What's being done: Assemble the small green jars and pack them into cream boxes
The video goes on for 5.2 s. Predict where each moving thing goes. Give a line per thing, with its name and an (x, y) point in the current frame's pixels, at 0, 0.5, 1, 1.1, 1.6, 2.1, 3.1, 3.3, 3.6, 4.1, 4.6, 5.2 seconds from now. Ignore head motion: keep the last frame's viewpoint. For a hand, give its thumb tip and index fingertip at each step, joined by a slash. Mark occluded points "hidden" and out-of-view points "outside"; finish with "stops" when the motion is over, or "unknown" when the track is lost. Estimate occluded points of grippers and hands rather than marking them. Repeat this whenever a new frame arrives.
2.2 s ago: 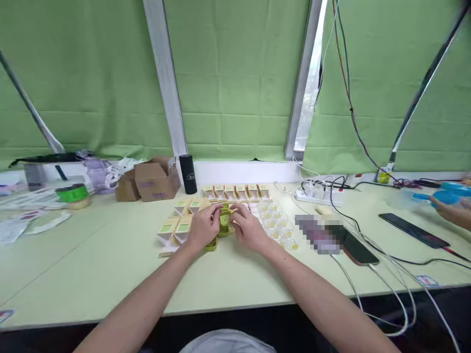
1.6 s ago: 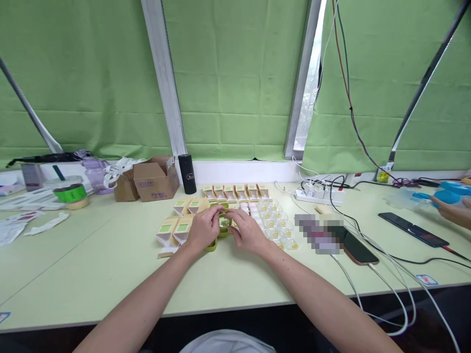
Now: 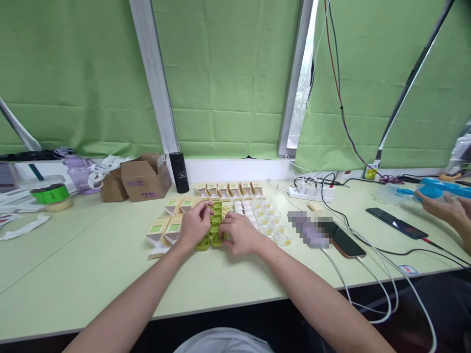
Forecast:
small green jar shell: (216, 242) (216, 242) (217, 241) (217, 241) (220, 207) (225, 202) (223, 201) (223, 203) (224, 204) (227, 202) (222, 209) (213, 199)
left hand: (209, 208)/(213, 206) (209, 208)/(213, 206) (209, 209)/(213, 206) (209, 209)/(213, 206) (209, 207)/(211, 203) (220, 211)/(221, 194) (223, 207)/(222, 197) (225, 206)/(222, 198) (226, 206)/(224, 201) (220, 207)/(221, 195) (224, 215)/(233, 201) (221, 206)/(216, 192)
right hand: (225, 244)/(223, 241) (223, 245)/(220, 239) (223, 246)/(221, 244) (225, 245)/(223, 246) (229, 215)/(223, 217) (234, 208)/(236, 194) (232, 205)/(237, 197) (232, 211)/(236, 197) (232, 212)/(231, 198) (232, 207)/(236, 198) (230, 207)/(232, 198) (232, 231)/(229, 229)

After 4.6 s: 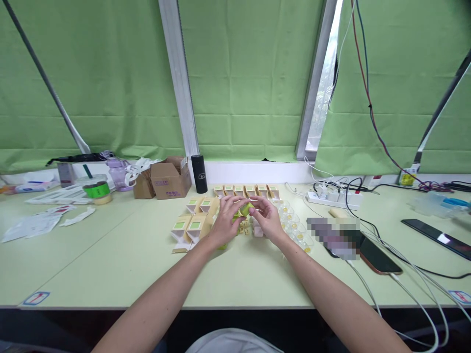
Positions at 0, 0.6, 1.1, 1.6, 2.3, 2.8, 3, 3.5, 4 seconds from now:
small green jar shell: (246, 209) (235, 199) (234, 199) (236, 200) (239, 202) (240, 203) (241, 204) (243, 207) (243, 209)
left hand: (242, 216)/(251, 202) (239, 206)/(234, 193) (238, 204)/(231, 192) (239, 206)/(233, 192) (242, 209)/(237, 196) (242, 209)/(237, 197) (244, 211)/(238, 198) (246, 214)/(242, 200) (247, 217)/(245, 202)
right hand: (248, 208)/(250, 199) (249, 232)/(246, 230) (250, 233)/(247, 232) (254, 209)/(253, 210) (256, 205)/(256, 202) (256, 203)/(256, 201) (253, 205)/(255, 202) (251, 208)/(249, 204) (252, 210)/(245, 209)

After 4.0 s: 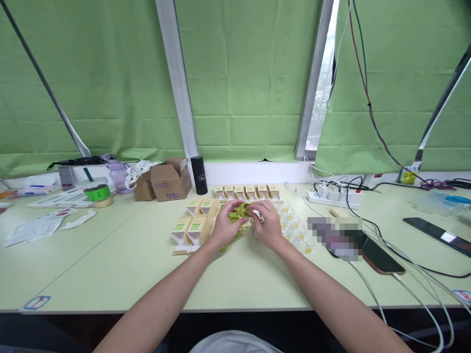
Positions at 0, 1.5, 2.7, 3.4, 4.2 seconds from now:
left hand: (248, 217)/(245, 203) (246, 217)/(243, 202) (239, 208)/(239, 208) stops
right hand: (252, 211)/(245, 210) (251, 214)/(244, 209) (248, 214)/(243, 200) stops

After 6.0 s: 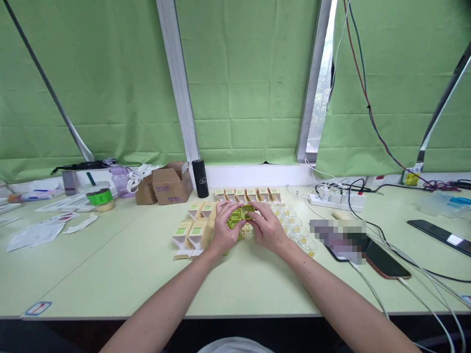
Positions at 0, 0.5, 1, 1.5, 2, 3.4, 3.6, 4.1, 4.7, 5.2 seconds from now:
small green jar shell: (247, 212) (248, 211) (251, 207) (248, 214) (241, 209) (238, 207) (240, 209) (240, 209) (240, 210) (243, 212)
small cream ring fitting: hidden hidden hidden (244, 217) (235, 210) hidden hidden hidden hidden hidden
white jar insert: hidden hidden hidden hidden (261, 236) (253, 208) (254, 207) (256, 208) (254, 209) (252, 212)
left hand: (246, 219)/(245, 206) (244, 217)/(243, 203) (238, 218)/(241, 204) (247, 223)/(248, 204) (244, 216)/(240, 202) (241, 215)/(233, 202) (243, 218)/(236, 204) (242, 217)/(236, 203) (242, 218)/(237, 204) (246, 220)/(243, 205)
right hand: (251, 219)/(244, 216) (252, 219)/(245, 213) (255, 209)/(253, 214) (253, 208)/(252, 219) (259, 211)/(258, 215) (256, 207)/(255, 208) (258, 207)/(256, 207) (254, 211)/(258, 205) (254, 214)/(253, 205) (251, 213)/(252, 211)

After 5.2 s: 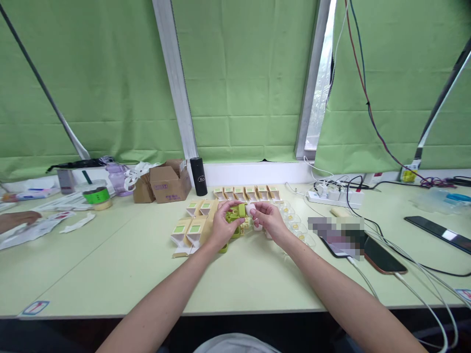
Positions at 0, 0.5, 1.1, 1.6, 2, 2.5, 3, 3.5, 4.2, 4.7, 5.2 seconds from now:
right hand: (250, 210)/(250, 208) (250, 211)/(249, 211) (248, 210)/(246, 212) (249, 208)/(247, 204) (249, 207)/(250, 207) (245, 215)/(247, 209) (246, 219)/(242, 208) (248, 217)/(242, 209) (247, 217)/(242, 208) (250, 220)/(241, 207) (251, 218)/(241, 207)

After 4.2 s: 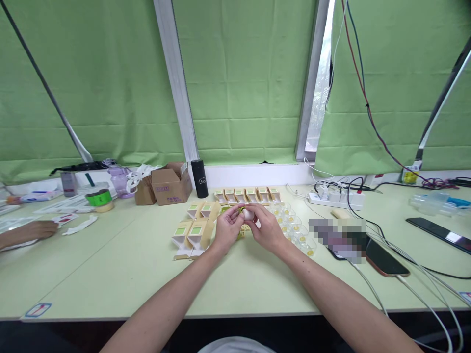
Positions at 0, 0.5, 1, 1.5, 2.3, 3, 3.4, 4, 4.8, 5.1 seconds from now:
small green jar shell: (244, 212) (243, 213) (243, 214) (243, 213) (247, 210) (247, 211) (247, 214) (242, 205) (238, 203) (232, 201)
clear lid with yellow dot: hidden hidden hidden hidden (294, 249) (294, 249) (294, 249) (294, 249) (273, 218) (258, 198)
left hand: (247, 213)/(245, 205) (253, 218)/(248, 206) (252, 217)/(248, 206) (251, 217)/(247, 206) (240, 210)/(237, 203) (242, 217)/(247, 205) (245, 219)/(247, 207) (244, 210)/(239, 204) (240, 205)/(236, 204) (235, 201)/(231, 202)
right hand: (248, 219)/(243, 210) (251, 221)/(242, 208) (251, 220)/(242, 208) (250, 221)/(243, 206) (249, 216)/(252, 203) (252, 207)/(251, 208) (252, 206)/(249, 216) (294, 223)/(291, 225) (278, 221)/(280, 223) (260, 200)/(264, 192)

